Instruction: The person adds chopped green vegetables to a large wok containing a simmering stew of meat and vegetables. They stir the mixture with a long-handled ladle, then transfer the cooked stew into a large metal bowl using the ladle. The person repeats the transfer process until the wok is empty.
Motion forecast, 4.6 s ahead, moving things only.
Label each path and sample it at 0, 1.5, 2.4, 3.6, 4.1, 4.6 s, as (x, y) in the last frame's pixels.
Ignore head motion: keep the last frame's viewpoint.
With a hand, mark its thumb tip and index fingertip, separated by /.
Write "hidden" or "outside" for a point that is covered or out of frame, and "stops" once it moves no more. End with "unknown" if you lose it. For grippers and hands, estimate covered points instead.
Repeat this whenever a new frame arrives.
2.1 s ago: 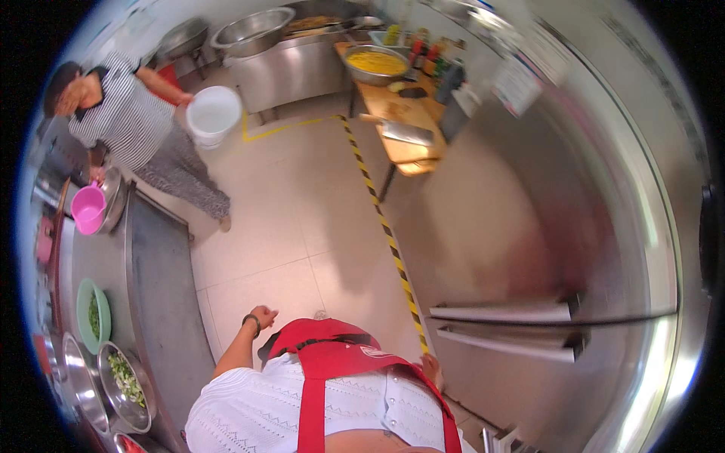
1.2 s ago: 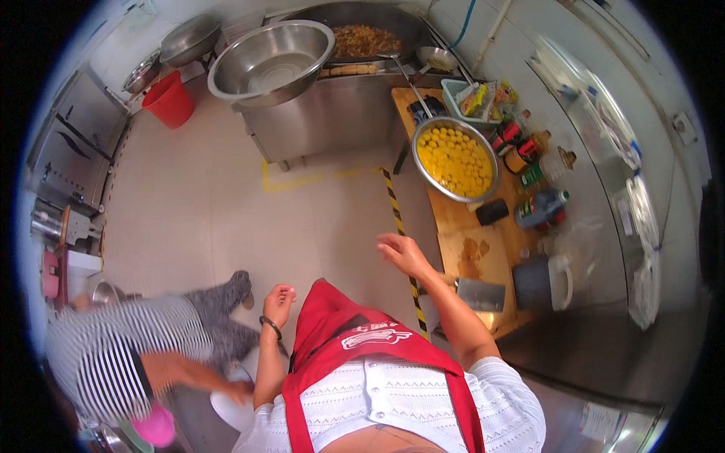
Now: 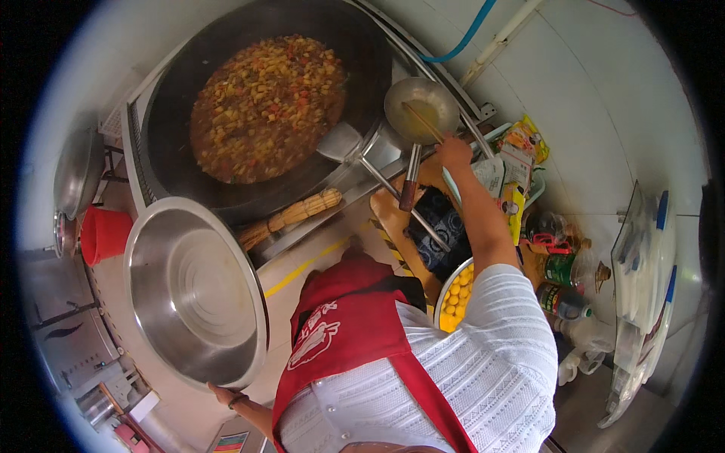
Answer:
large steel ladle with wooden grip: (420, 116) (420, 116) (412, 113) (322, 92) (313, 119) (270, 139)
pair of wooden chopsticks: (423, 121) (437, 205) (441, 229) hidden hidden hidden
left hand: (205, 382)/(217, 378) (174, 306)/(171, 306) (204, 367)/(200, 370) (256, 293)/(227, 274) (330, 122)/(333, 135) (300, 145)/(301, 149)
right hand: (443, 145)/(450, 135) (451, 226)/(454, 229) (423, 167)/(424, 170) (350, 116)/(354, 105) (350, 142)/(358, 137) (305, 159)/(304, 156)

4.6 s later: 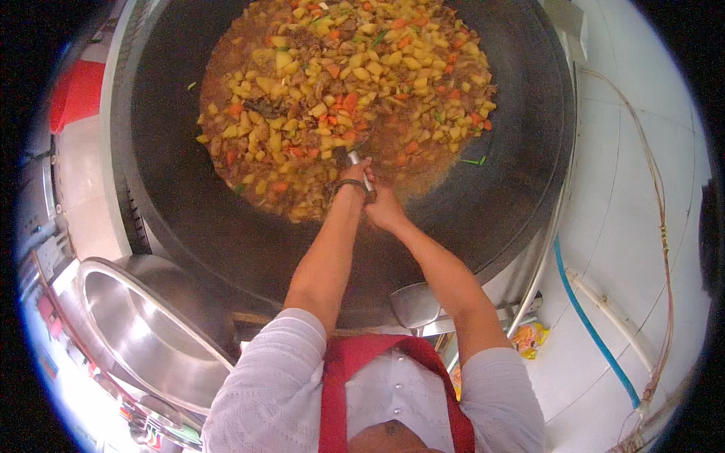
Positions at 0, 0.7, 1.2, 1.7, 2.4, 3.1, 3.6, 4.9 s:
large steel ladle with wooden grip: (343, 127) (304, 148) (199, 348) (186, 324) (140, 306) (431, 251) (342, 212) (326, 265)
left hand: (370, 159)/(367, 167) (364, 217)/(365, 231) (296, 449)/(297, 442) (269, 430)/(278, 425) (203, 420)/(221, 420) (454, 300)/(451, 305) (360, 249)/(359, 256) (402, 397)/(399, 382)
right hand: (366, 200)/(366, 189) (360, 289)/(359, 259) (299, 449)/(305, 447) (294, 442)/(297, 438) (269, 423)/(256, 428) (426, 358)/(443, 347) (352, 300)/(353, 279) (352, 421)/(360, 417)

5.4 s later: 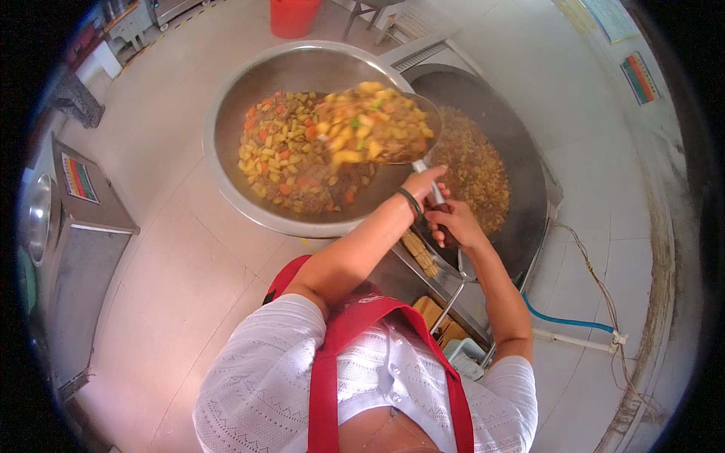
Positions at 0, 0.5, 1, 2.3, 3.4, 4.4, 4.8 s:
large steel ladle with wooden grip: (383, 127) (411, 109) (505, 200) (431, 173) (412, 141) (470, 200) (436, 200)
left hand: (444, 168)/(440, 178) (450, 156)/(449, 170) (499, 234)/(484, 246) (433, 206)/(429, 213) (455, 183)/(454, 193) (483, 224)/(479, 231) (435, 225)/(436, 232)
right hand: (431, 216)/(435, 219) (451, 205)/(459, 187) (505, 249)/(510, 247) (431, 214)/(429, 212) (446, 223)/(446, 222) (477, 241)/(480, 243) (439, 226)/(437, 228)

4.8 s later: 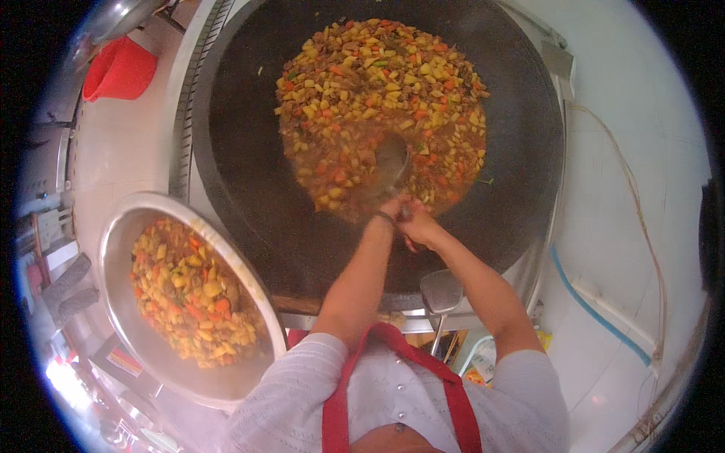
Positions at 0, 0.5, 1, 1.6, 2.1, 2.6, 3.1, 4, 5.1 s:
large steel ladle with wooden grip: (392, 162) (344, 92) (322, 100) (354, 135) (201, 289) (205, 158) (394, 94) (336, 48) (195, 289)
left hand: (407, 193)/(413, 201) (363, 128)/(369, 138) (374, 145)/(370, 161) (457, 220)/(453, 233) (292, 286)/(311, 295) (312, 253)/(326, 245) (156, 397)/(155, 390) (205, 440)/(220, 442) (193, 385)/(194, 371)
right hand: (400, 222)/(401, 219) (360, 155)/(361, 153) (366, 183)/(367, 164) (438, 284)/(439, 278) (336, 339)/(326, 311) (362, 269)/(367, 236) (401, 165)/(411, 161) (331, 107)/(337, 110) (342, 350)/(347, 335)

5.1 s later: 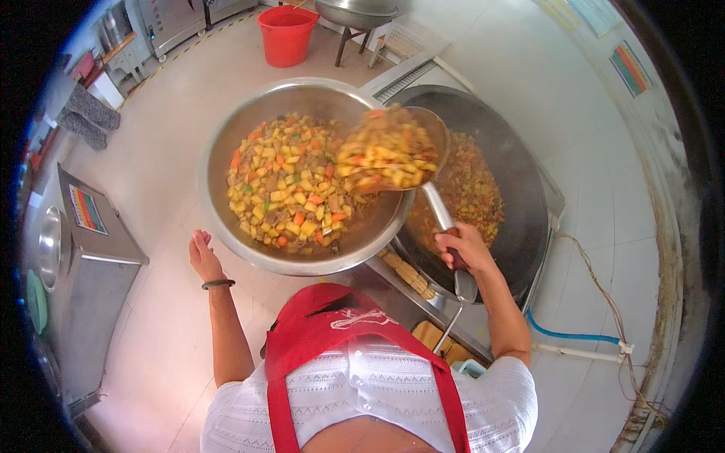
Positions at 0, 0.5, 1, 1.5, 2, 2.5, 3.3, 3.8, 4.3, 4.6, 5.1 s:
large steel ladle with wooden grip: (397, 152) (444, 109) (465, 222) (436, 192) (444, 169) (480, 149) (376, 111) (475, 147) (455, 216) (432, 187) (449, 177)
left hand: (195, 234)/(201, 230) (177, 244)/(185, 241) (152, 255)/(164, 263) (152, 269)/(164, 278) (158, 263)/(169, 270) (170, 246)/(180, 248) (155, 332)/(159, 322) (151, 293)/(154, 286) (154, 242)/(158, 239) (154, 258)/(159, 256) (151, 258)/(157, 254)
right hand: (440, 237)/(441, 236) (460, 216)/(468, 204) (462, 262)/(465, 264) (413, 224)/(413, 228) (428, 202)/(429, 207) (474, 214)/(475, 216) (440, 197)/(447, 183) (468, 209)/(469, 213) (444, 251)/(448, 257) (417, 218)/(419, 228) (442, 226)/(442, 229)

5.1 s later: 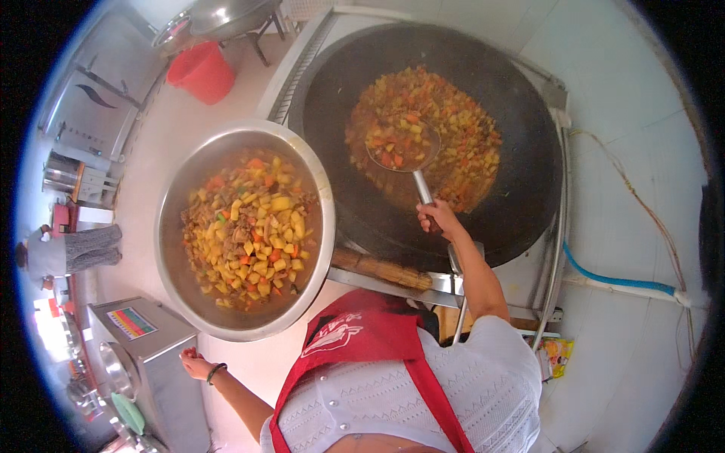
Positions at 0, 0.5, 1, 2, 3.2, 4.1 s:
large steel basin: (245, 230) (245, 230) (245, 230) (245, 230) (281, 226) (174, 244)
large steel ladle with wooden grip: (404, 144) (333, 139) (268, 125) hidden hidden hidden
left hand: (180, 353)/(184, 347) (198, 353)/(201, 347) (216, 398)/(218, 392) (207, 358)/(213, 354) (238, 296)/(247, 303) (172, 322)/(185, 321)
right hand: (419, 204)/(422, 206) (405, 225)/(407, 217) (379, 215)/(377, 186) (432, 178)/(440, 175) (264, 109)/(293, 100) (118, 179)/(134, 160)

